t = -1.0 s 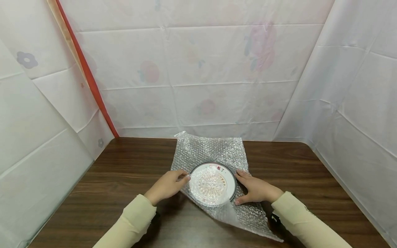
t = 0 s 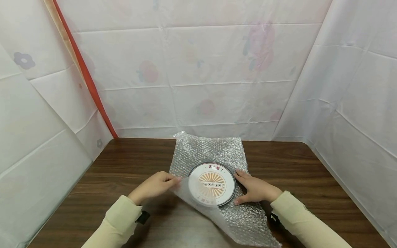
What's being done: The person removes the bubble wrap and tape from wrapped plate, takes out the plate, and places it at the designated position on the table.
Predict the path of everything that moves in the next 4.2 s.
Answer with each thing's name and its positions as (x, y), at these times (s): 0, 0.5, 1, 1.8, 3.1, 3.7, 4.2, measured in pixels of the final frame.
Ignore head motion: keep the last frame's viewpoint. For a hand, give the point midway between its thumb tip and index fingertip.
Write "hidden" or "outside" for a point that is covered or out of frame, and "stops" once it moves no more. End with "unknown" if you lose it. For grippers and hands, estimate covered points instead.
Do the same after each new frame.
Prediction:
left hand: (173, 186) (175, 190) (178, 194) (181, 195) unknown

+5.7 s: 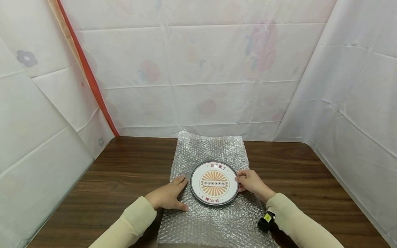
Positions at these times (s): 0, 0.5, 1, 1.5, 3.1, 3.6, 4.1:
white plate with orange sunburst pattern: (215, 183) (220, 180) (230, 176) (241, 171) (277, 172) (284, 174) (284, 176)
right hand: (231, 178) (237, 176) (247, 172) (258, 169) (296, 174) (303, 177) (304, 178)

